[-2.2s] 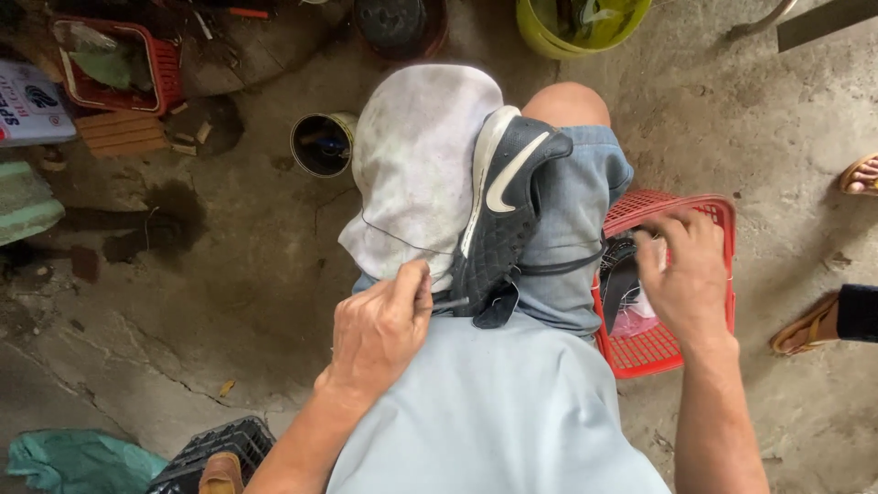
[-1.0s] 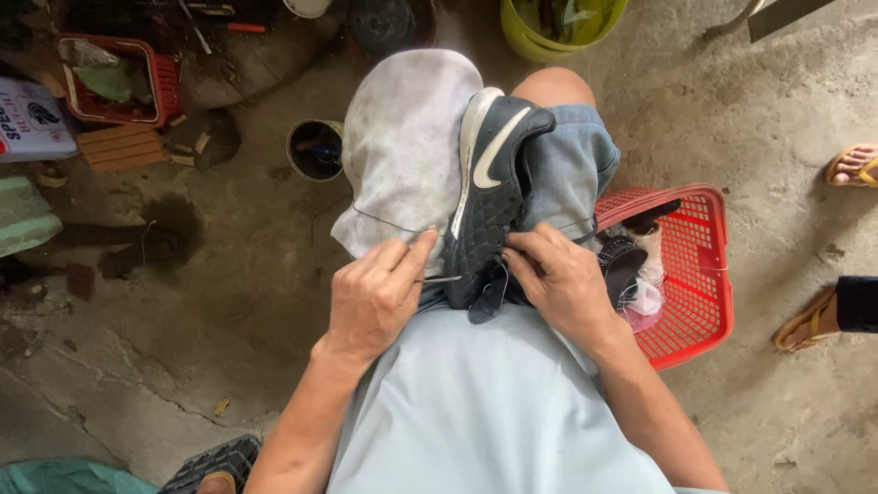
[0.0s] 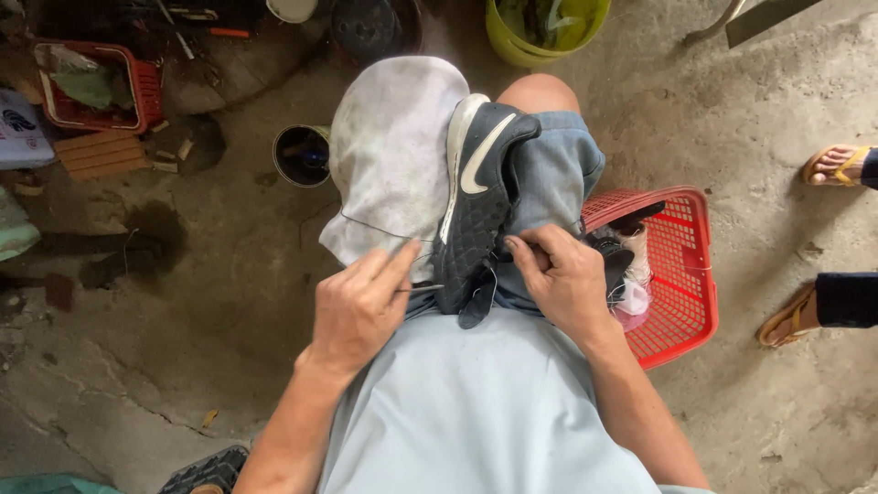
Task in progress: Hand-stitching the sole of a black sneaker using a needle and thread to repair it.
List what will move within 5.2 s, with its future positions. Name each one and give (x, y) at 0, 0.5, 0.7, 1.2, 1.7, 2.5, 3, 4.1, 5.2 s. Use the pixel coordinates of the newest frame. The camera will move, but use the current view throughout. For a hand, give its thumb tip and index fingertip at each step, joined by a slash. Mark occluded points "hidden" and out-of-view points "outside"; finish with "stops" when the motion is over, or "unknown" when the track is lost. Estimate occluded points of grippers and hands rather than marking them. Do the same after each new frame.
black sneaker with white swoosh: (477, 202) (477, 202) (477, 202) (477, 202) (477, 202) (494, 189) (486, 201) (490, 204) (480, 199)
stitching awl with wooden handle: (416, 285) (212, 311) (109, 350) (216, 328) (409, 287) (458, 311) (218, 286) (434, 291) (430, 272)
black thread: (384, 231) (399, 267) (394, 269) (421, 264) (428, 231) (420, 266) (402, 273) stops
left hand: (400, 268)/(418, 250) (227, 319)/(215, 323) (117, 342)/(130, 381) (229, 326)/(203, 323) (420, 285)/(420, 242) (433, 307)/(461, 275) (229, 317)/(202, 288) (403, 327)/(431, 300) (398, 316)/(431, 273)
right hand: (515, 239)/(519, 242) (509, 247)/(520, 255) (509, 251)/(540, 274) (593, 217)/(593, 241) (600, 195)/(600, 234) (644, 157)/(649, 188) (534, 255)/(533, 220) (466, 295)/(473, 265) (453, 286)/(481, 286)

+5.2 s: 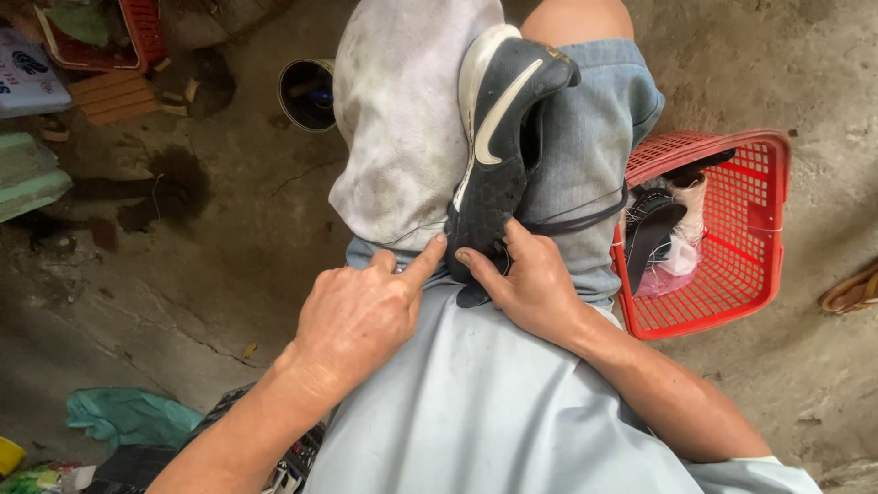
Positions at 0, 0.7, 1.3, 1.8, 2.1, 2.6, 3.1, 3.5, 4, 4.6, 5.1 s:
black sneaker with white swoosh: (499, 154) (498, 145) (503, 141) (462, 179) (474, 177) (481, 178) (491, 162) (493, 160) stops
stitching awl with wooden handle: (439, 239) (426, 251) (434, 227) (392, 235) (405, 233) (419, 234) (426, 228) (432, 223) (433, 233) (361, 232) (366, 257)
left hand: (402, 287)/(439, 240) (421, 277)/(450, 236) (441, 250)/(462, 227) (371, 249)/(385, 234) (384, 250)/(403, 239) (399, 256)/(417, 237) (409, 237)/(432, 229) (412, 237)/(433, 228) (431, 240)/(423, 245) (399, 255)/(330, 255) (419, 274)/(372, 276)
right hand: (464, 255)/(497, 255) (475, 239)/(488, 253) (474, 241)/(495, 254) (736, 157)/(768, 131) (519, 225)/(517, 222) (523, 232)/(512, 216) (490, 220)/(487, 233) (490, 224)/(502, 246) (510, 221)/(488, 223) (499, 221)/(483, 211) (580, 203)/(604, 228)

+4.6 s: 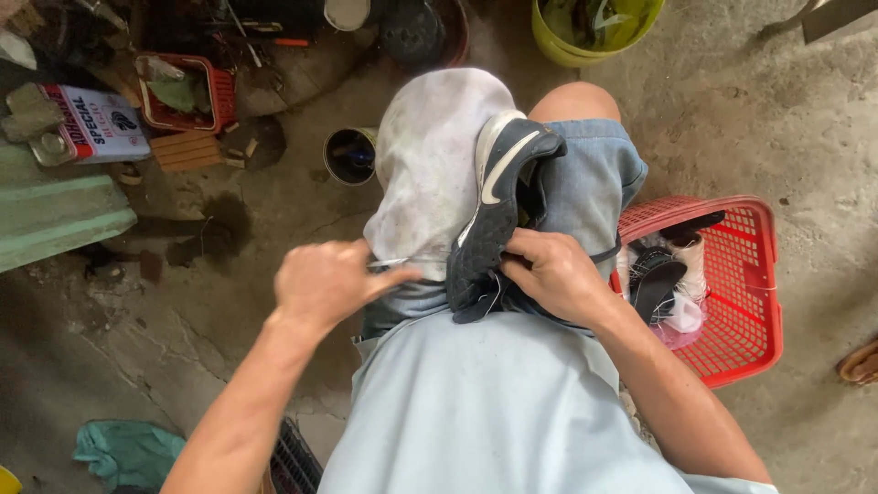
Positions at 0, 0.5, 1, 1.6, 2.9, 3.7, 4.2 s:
stitching awl with wooden handle: (384, 263) (386, 285) (393, 283) (351, 341) (407, 268) (408, 311) (437, 290)
black thread: (425, 261) (429, 264) (426, 260) (392, 269) (433, 249) (430, 271) (431, 264)
left hand: (414, 284)/(356, 282) (431, 301)/(390, 302) (416, 271)/(416, 237) (379, 317)/(352, 352) (443, 266)/(442, 241) (433, 296)/(433, 276) (422, 282)/(437, 283)
right hand: (502, 261)/(488, 252) (572, 248)/(593, 271) (480, 275)/(509, 227) (445, 289)/(445, 255) (659, 171)/(676, 144) (485, 265)/(503, 227) (496, 262)/(493, 260)

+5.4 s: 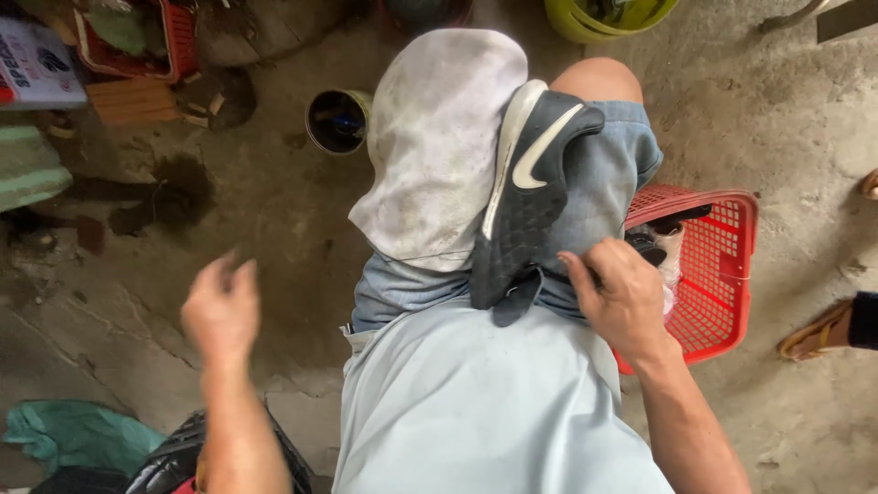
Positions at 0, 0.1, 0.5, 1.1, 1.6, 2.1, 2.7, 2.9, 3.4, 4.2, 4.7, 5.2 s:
black sneaker with white swoosh: (527, 192) (527, 192) (535, 189) (541, 182) (536, 188) (562, 151) (572, 137) (549, 130) (561, 126) (559, 128) (543, 123) (535, 119)
stitching awl with wooden handle: (233, 263) (266, 270) (452, 306) (480, 306) (467, 301) (436, 300) (371, 257) (373, 217) (455, 209) (456, 211) (466, 208) (443, 230)
black thread: (423, 257) (427, 257) (464, 268) (603, 256) (591, 254) (527, 234) (440, 208) (424, 192) (412, 197) stops
left hand: (246, 266)/(233, 257) (339, 252)/(337, 246) (468, 291)/(474, 275) (475, 275)/(496, 266) (468, 282)/(481, 270) (474, 290)/(462, 237) (411, 230)/(421, 225) (379, 214)/(385, 194) (415, 242)/(441, 213) (413, 244)/(445, 214) (429, 250)/(468, 208) (448, 243)/(481, 209)
right hand: (566, 256)/(599, 282) (570, 256)/(604, 280) (644, 223)/(660, 252) (699, 167)/(683, 205) (666, 191)/(669, 215) (497, 267)/(508, 235) (492, 234)/(489, 214) (486, 230)/(482, 213) (490, 222)/(486, 217) (492, 224)/(504, 195) (492, 219)/(499, 200) (502, 218)/(501, 193)

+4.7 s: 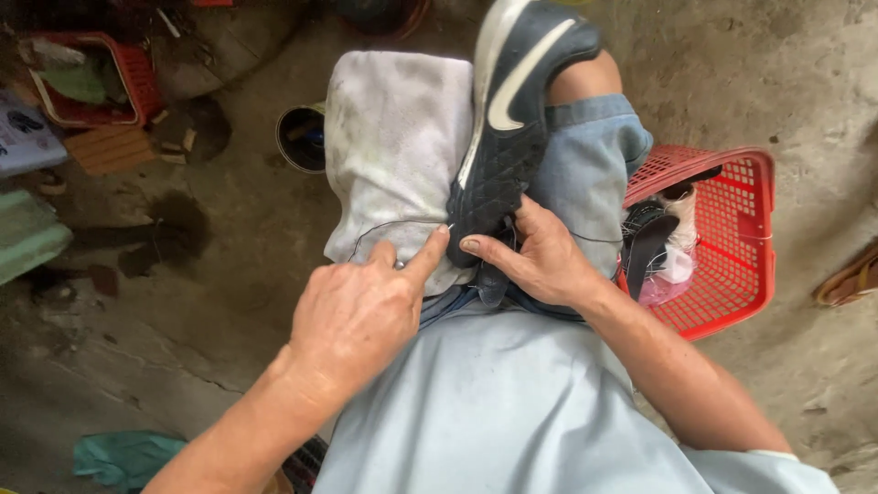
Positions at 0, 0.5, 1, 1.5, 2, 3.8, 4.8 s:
black sneaker with white swoosh: (510, 123) (499, 120) (490, 118) (471, 217) (474, 223) (482, 193) (501, 203)
stitching awl with wooden handle: (439, 233) (418, 259) (425, 238) (412, 303) (415, 299) hidden (398, 305)
black thread: (391, 222) (391, 222) (391, 222) (391, 222) (382, 241) hidden (376, 259)
left hand: (406, 284)/(441, 232) (425, 273)/(456, 230) (434, 252)/(454, 227) (400, 317)/(415, 290) (394, 315)/(410, 301) unknown
right hand: (468, 241)/(473, 217) (480, 236)/(474, 210) (478, 238)/(472, 206) (576, 278)/(554, 258) (538, 278)/(533, 273) (502, 264)/(505, 263) (499, 274)/(496, 267)

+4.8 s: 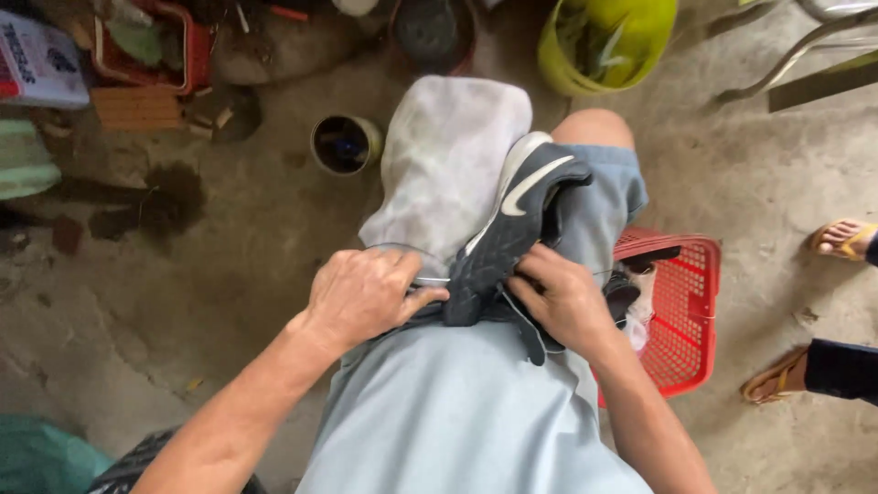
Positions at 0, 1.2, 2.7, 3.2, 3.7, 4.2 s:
black sneaker with white swoosh: (513, 225) (530, 212) (522, 226) (525, 217) (527, 215) (523, 228)
stitching awl with wooden handle: (418, 281) (417, 277) (389, 291) (433, 313) (373, 359) (328, 328)
black thread: (401, 246) (419, 255) (415, 253) (417, 258) (423, 296) (421, 262)
left hand: (443, 294)/(402, 281) (446, 284)/(413, 285) (428, 306)/(401, 312) (446, 315)/(446, 312) (403, 346)/(376, 381) (369, 308)/(371, 292)
right hand: (506, 277)/(505, 269) (451, 316)/(454, 261) (633, 249)/(655, 227) (459, 323)/(458, 271) (452, 326)/(461, 270) (546, 300)/(564, 310)

